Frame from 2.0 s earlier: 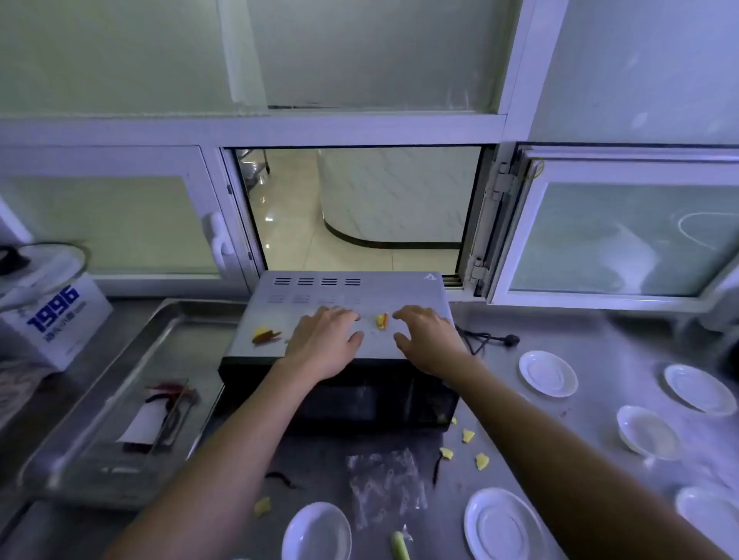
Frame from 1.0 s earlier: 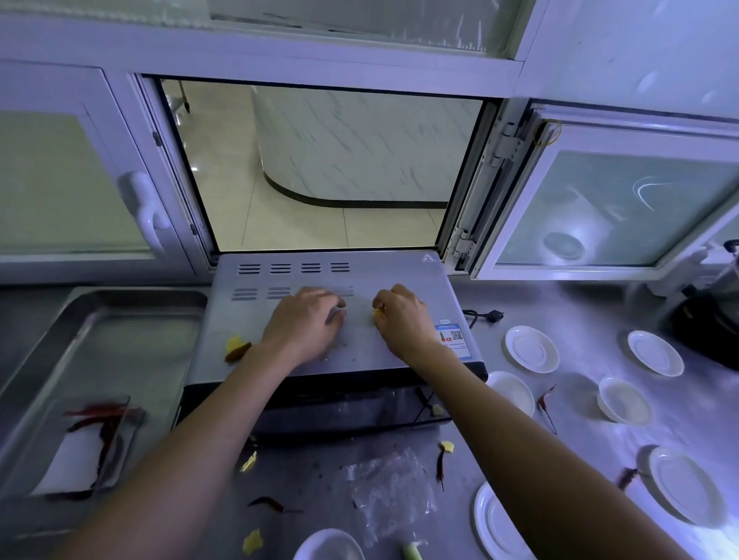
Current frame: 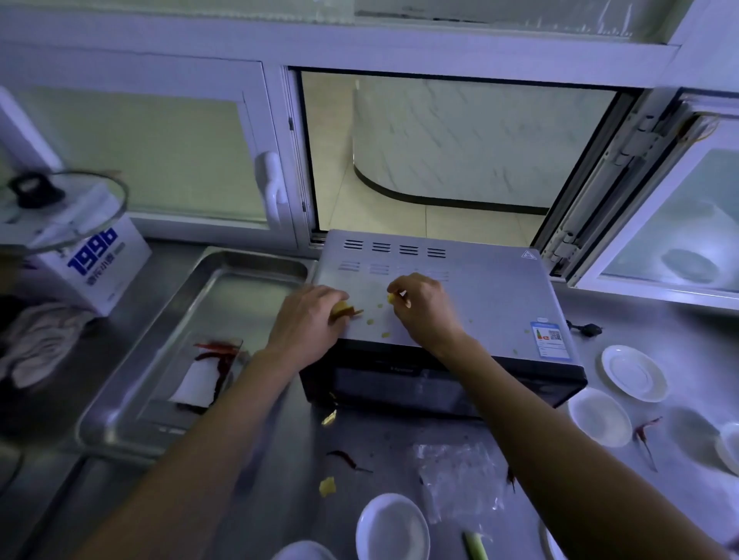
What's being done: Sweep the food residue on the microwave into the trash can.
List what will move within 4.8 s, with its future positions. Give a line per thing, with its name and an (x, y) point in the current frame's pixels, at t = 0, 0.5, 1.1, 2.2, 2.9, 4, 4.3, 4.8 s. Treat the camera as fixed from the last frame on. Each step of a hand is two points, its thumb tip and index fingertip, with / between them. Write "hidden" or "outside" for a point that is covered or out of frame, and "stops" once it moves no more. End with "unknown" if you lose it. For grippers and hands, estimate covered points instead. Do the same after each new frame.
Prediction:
yellow scrap with small red chili bit: (395, 297) (412, 301) (605, 381) outside outside outside outside outside
yellow scrap with dried chili piece: (343, 311) (352, 306) (527, 359) outside outside outside outside outside
left hand: (346, 316)/(342, 297) (358, 308)/(357, 300) (548, 376)/(551, 365) outside outside outside outside outside
right hand: (400, 295)/(393, 290) (420, 300)/(413, 293) (625, 393)/(616, 386) outside outside outside outside outside

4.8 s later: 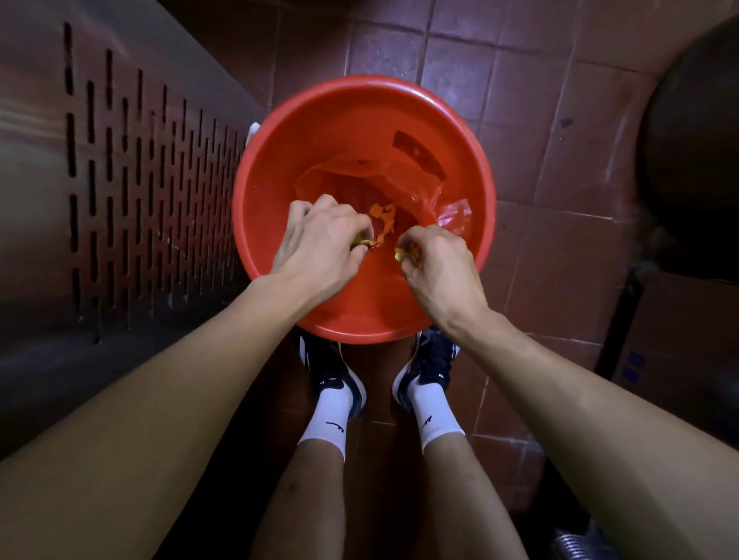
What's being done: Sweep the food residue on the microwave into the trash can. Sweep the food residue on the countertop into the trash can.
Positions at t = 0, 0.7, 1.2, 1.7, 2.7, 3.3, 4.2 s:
left hand: (365, 243)/(367, 236) (349, 274)/(352, 245) (332, 424)/(306, 273) unknown
right hand: (409, 253)/(402, 246) (420, 277)/(412, 253) (638, 392)/(561, 320) unknown

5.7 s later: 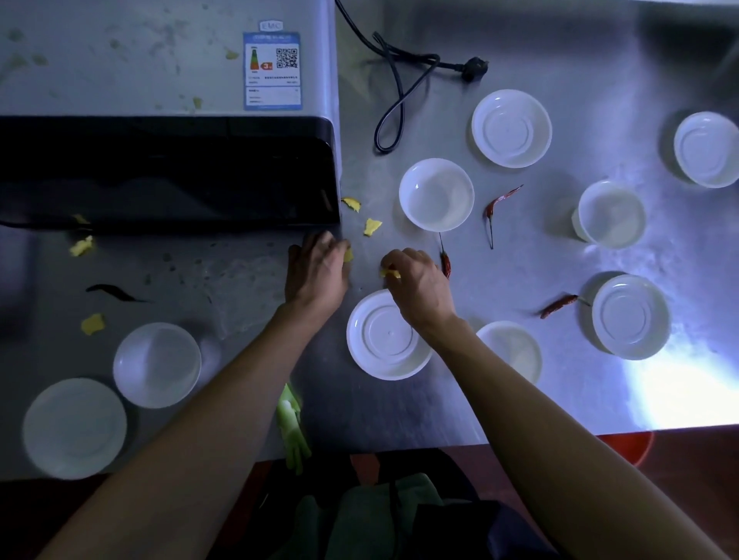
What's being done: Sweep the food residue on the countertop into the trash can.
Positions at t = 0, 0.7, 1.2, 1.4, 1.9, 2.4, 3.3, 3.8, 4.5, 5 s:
yellow food scrap: (348, 254) (351, 296) (374, 363) (379, 386) (520, 450) (673, 535) outside outside (672, 474) (626, 437)
yellow food scrap: (393, 274) (416, 297) (433, 359) (452, 402) (596, 513) outside outside outside (683, 511) (621, 459)
left hand: (343, 262)/(344, 246) (346, 300)/(350, 296) (372, 367)/(379, 359) (376, 389)/(386, 386) (516, 452)/(522, 448) (667, 535)/(674, 541) outside outside (668, 471)/(670, 475) (625, 436)/(626, 439)
right hand: (398, 275)/(389, 268) (427, 298)/(417, 289) (446, 367)/(438, 355) (463, 411)/(458, 397) (596, 521)/(596, 508) outside outside outside (687, 515)/(683, 507) (626, 463)/(622, 456)

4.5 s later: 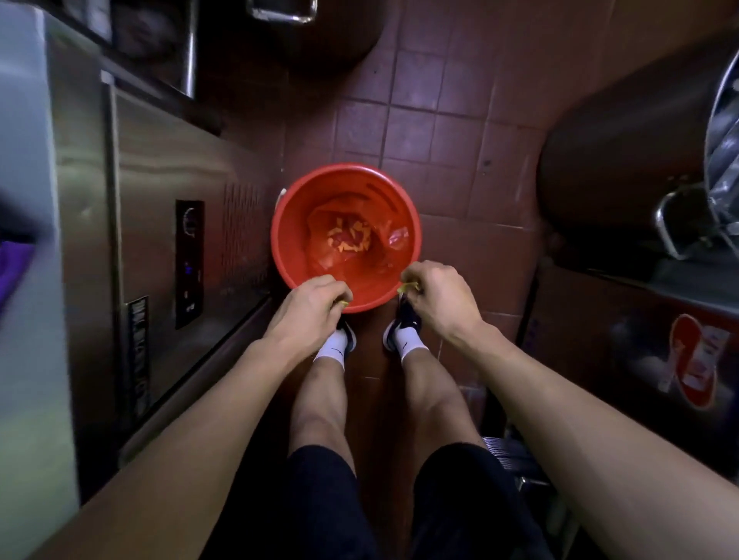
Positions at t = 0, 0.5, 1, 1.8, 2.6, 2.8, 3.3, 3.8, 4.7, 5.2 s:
yellow food scrap: (343, 303) (345, 254) hidden hidden hidden hidden hidden hidden hidden hidden
yellow food scrap: (408, 288) (376, 264) hidden hidden hidden hidden hidden hidden hidden hidden
left hand: (339, 305)/(347, 300) (344, 253)/(350, 250) (346, 248)/(350, 244) (349, 265)/(348, 250) (318, 388)/(289, 322) (224, 462)/(186, 375) outside outside outside outside
right hand: (412, 286)/(406, 279) (381, 261)/(375, 257) (373, 256)/(367, 249) (392, 272)/(384, 262) (381, 337)/(360, 278) (292, 420)/(257, 341) outside outside outside outside

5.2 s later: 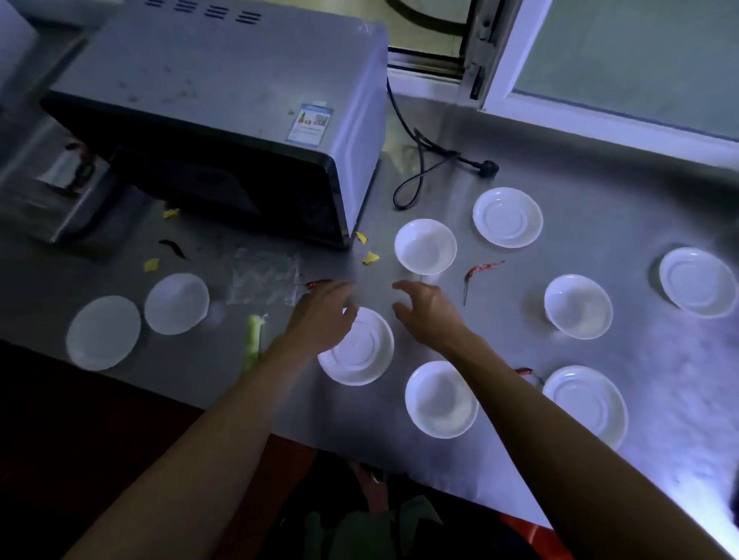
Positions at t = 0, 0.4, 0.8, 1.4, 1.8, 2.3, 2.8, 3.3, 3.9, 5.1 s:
yellow food scrap: (371, 257) (371, 257) (371, 257) (373, 258) (373, 269) (336, 268) (337, 271) (341, 274) (402, 322) outside
small yellow food scrap: (361, 238) (361, 238) (361, 238) (361, 238) (361, 238) (361, 238) (363, 238) (368, 247) (432, 332) outside
left hand: (352, 303)/(352, 294) (365, 283)/(369, 262) (363, 287)/(368, 269) (351, 273)/(364, 259) (362, 269)/(366, 262) (328, 268)/(331, 269) (328, 271)/(332, 269) (333, 273)/(337, 272) (399, 331)/(403, 329) outside
right hand: (396, 306)/(396, 286) (391, 285)/(391, 269) (387, 275)/(386, 264) (385, 257)/(383, 247) (385, 258)/(384, 249) (367, 249)/(363, 241) (367, 237)/(367, 237) (373, 248)/(374, 251) (443, 347)/(438, 342) outside

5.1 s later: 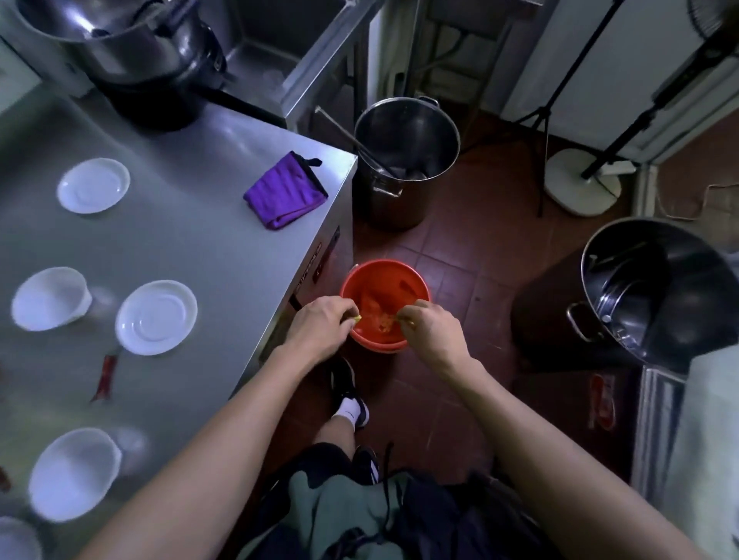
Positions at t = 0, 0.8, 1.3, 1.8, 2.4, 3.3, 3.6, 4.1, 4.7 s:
yellow food scrap: (356, 318) (380, 288) (389, 293) (389, 301) hidden hidden hidden hidden hidden
small yellow food scrap: (396, 318) (417, 291) hidden hidden hidden hidden hidden hidden hidden
left hand: (356, 317)/(357, 313) (380, 289)/(382, 286) (387, 294)/(390, 292) (386, 300)/(390, 299) (386, 303)/(388, 300) (411, 262)/(407, 252) (420, 234)/(410, 223) (366, 211)/(351, 197) (166, 347)/(147, 325)
right hand: (402, 315)/(398, 316) (414, 287)/(409, 289) (416, 301)/(412, 304) (409, 307)/(405, 309) (407, 309)/(404, 312) (429, 261)/(426, 256) (440, 230)/(439, 222) (398, 192)/(396, 179) (206, 299)/(191, 273)

